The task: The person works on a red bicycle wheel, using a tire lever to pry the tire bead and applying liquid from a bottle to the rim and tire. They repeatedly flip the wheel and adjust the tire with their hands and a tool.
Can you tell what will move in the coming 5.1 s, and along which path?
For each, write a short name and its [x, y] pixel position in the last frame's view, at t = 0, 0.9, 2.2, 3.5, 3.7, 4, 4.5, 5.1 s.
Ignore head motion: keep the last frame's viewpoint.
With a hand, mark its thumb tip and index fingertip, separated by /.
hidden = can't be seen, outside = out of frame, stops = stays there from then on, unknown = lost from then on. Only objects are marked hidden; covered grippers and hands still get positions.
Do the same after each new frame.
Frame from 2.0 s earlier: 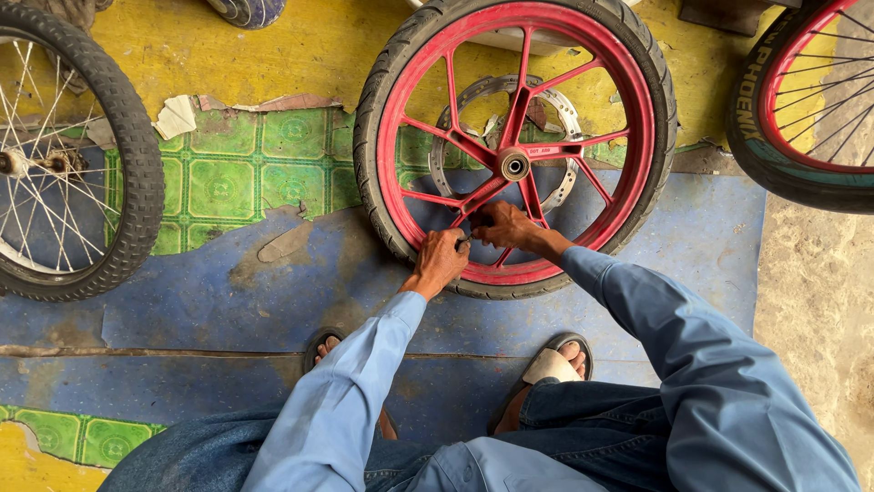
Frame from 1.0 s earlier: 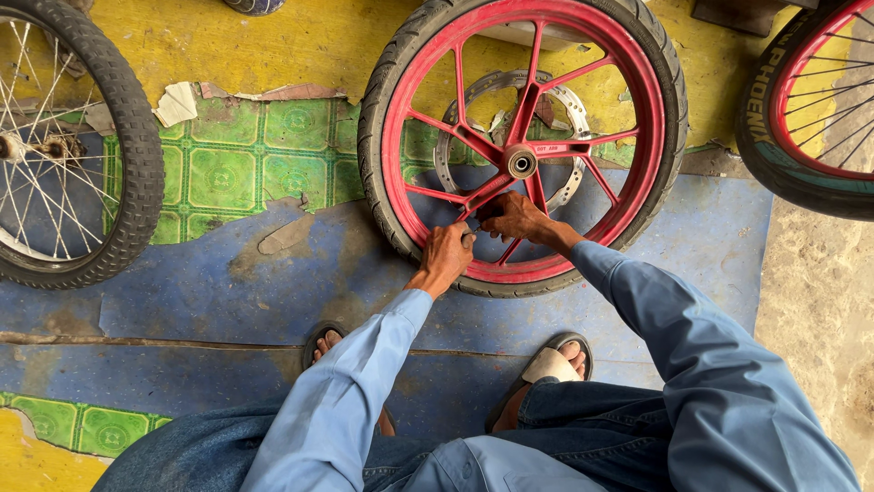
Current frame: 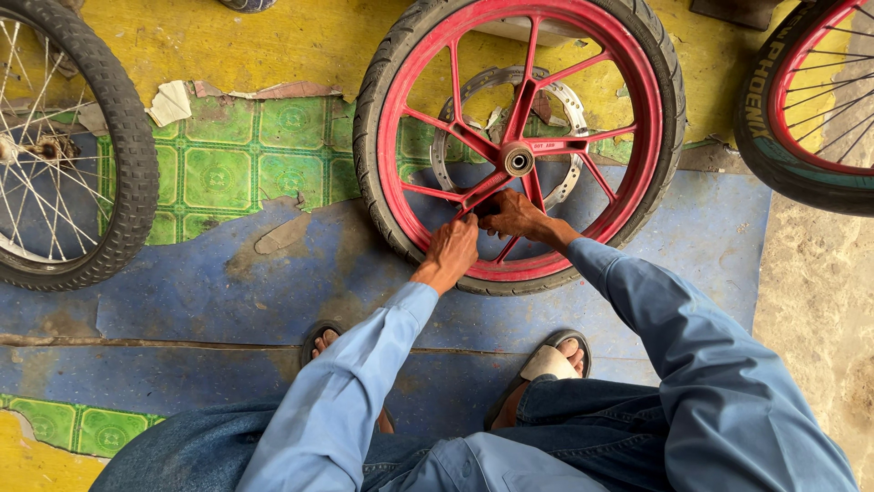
red spoked wheel with black tire: [519, 144] [519, 144] [519, 144] [515, 92] [475, 69] [434, 89] [520, 56] [531, 111]
blue paint bucket: [247, 4] [247, 4] [247, 4] [247, 4] [247, 4] [247, 4] [247, 4] outside
small dark metal valve tool: hidden [471, 223] [329, 245] [401, 301] stops
left hand: [469, 237]/[469, 225] [470, 225]/[461, 223] [346, 241]/[330, 234] [352, 131]/[308, 104] [340, 142]/[269, 55] [325, 150]/[262, 69] [496, 167]/[405, 99] [246, 5]/outside
right hand: [481, 222]/[481, 221] [479, 222]/[483, 230] [375, 303]/[361, 285] [673, 56]/[704, 9] [640, 49]/outside [570, 50]/outside [703, 43]/outside [686, 71]/outside

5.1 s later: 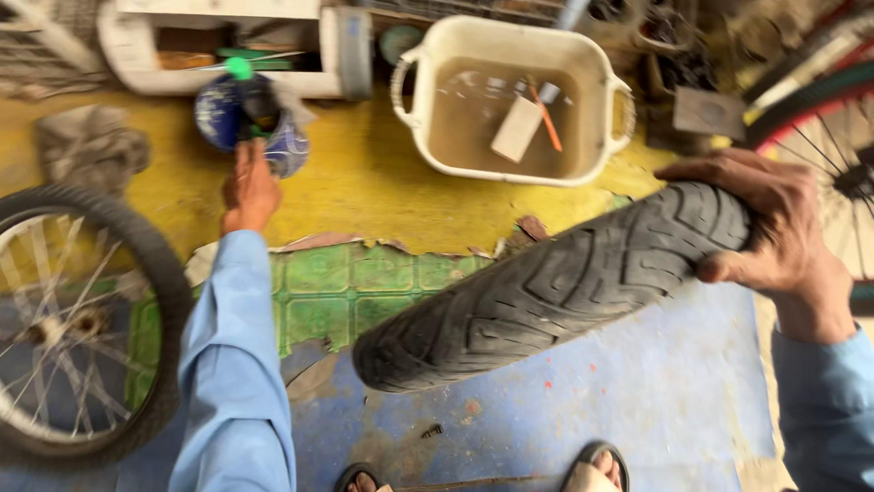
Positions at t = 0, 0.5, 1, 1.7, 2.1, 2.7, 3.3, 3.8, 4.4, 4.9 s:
red spoked wheel with black tire: [560, 287] [560, 249] [550, 243] [549, 291] [546, 284] [566, 286] [563, 250] [555, 268] [467, 252] [534, 291]
clear bottle with green cap: [253, 98] [289, 160] [298, 245] [241, 224] [518, 148] [660, 237] [791, 222] [740, 268] [594, 246] [832, 322]
blue paint bucket: [253, 123] [274, 179] [283, 259] stops
left hand: [277, 176]/[257, 127] [282, 210]/[277, 205] [309, 257]/[274, 215] [209, 188]/[181, 179] [355, 61]/[243, 63] [694, 163]/[650, 107] [555, 207]/[522, 108] [550, 229]/[520, 150] [432, 194]/[368, 104] [486, 271]/[481, 159]
right hand: [693, 280]/[675, 171] [699, 254]/[682, 156] [666, 204]/[667, 136] [634, 313]/[664, 206] [598, 264]/[680, 71] [611, 268]/[615, 158] [751, 237]/[705, 150] [699, 302]/[692, 223] [607, 286]/[604, 211] [770, 344]/[785, 292]

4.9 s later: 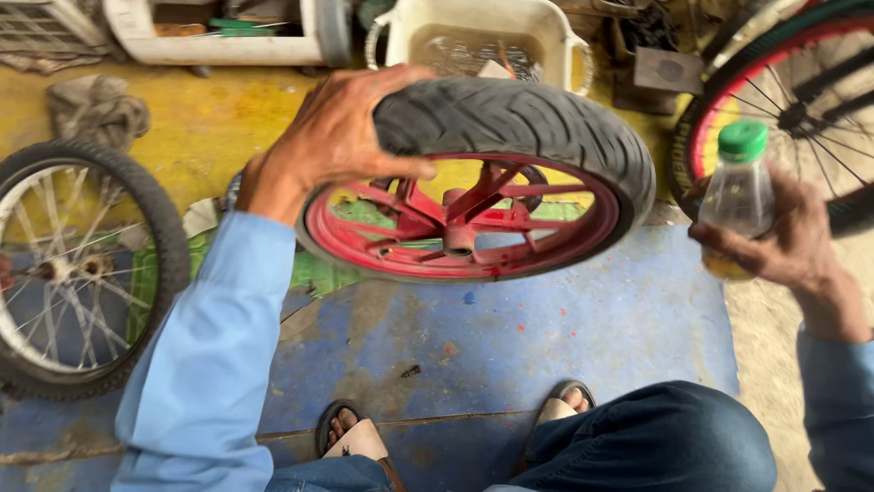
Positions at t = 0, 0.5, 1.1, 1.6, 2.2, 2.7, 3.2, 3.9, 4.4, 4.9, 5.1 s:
red spoked wheel with black tire: [471, 184] [474, 166] [476, 151] [464, 163] [465, 198] [471, 203] [473, 199] [468, 199] [462, 195] [466, 196] [471, 197]
clear bottle with green cap: [735, 205] [694, 264] [632, 184] [617, 187] [617, 181] [584, 130] [553, 104] [433, 132] [415, 224] [413, 239] [430, 286]
right hand: [692, 240]/[708, 197] [669, 274]/[684, 243] [611, 184]/[617, 167] [597, 188]/[602, 179] [597, 198]/[625, 172] [556, 150]/[587, 113] [529, 129]/[554, 87] [439, 152]/[456, 131] [425, 238]/[432, 223] [413, 256]/[422, 231] [443, 297]/[445, 278]

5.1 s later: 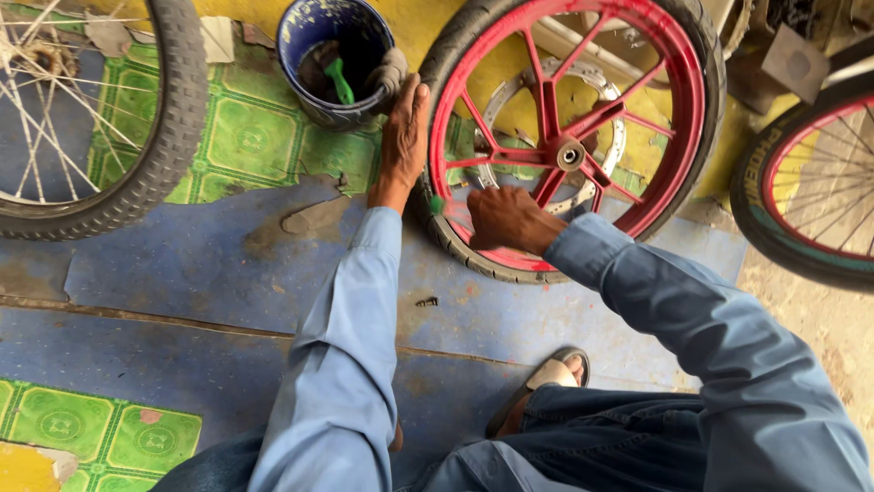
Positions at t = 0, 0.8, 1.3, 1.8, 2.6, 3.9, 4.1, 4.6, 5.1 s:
red spoked wheel with black tire: [567, 137] [547, 136] [542, 134] [549, 130] [553, 130] [547, 137] stops
clear bottle with green cap: [471, 219] [647, 261] [667, 263] [706, 178] [667, 254] [604, 295] [632, 291] [667, 268] [676, 269]
left hand: [421, 89]/[415, 73] [460, 127]/[404, 84] [457, 130]/[400, 85] [464, 134]/[406, 88] [466, 137]/[409, 90] [419, 144]/[381, 114] [409, 145]/[374, 128] [405, 158]/[375, 138] [413, 116]/[396, 123]
right hand: [483, 235]/[489, 214] [651, 282]/[655, 263] [671, 280]/[677, 261] [696, 194]/[724, 182] [659, 262]/[681, 244] [583, 308]/[592, 277] [603, 293]/[624, 270] [651, 266]/[674, 259] [676, 224]/[667, 227]

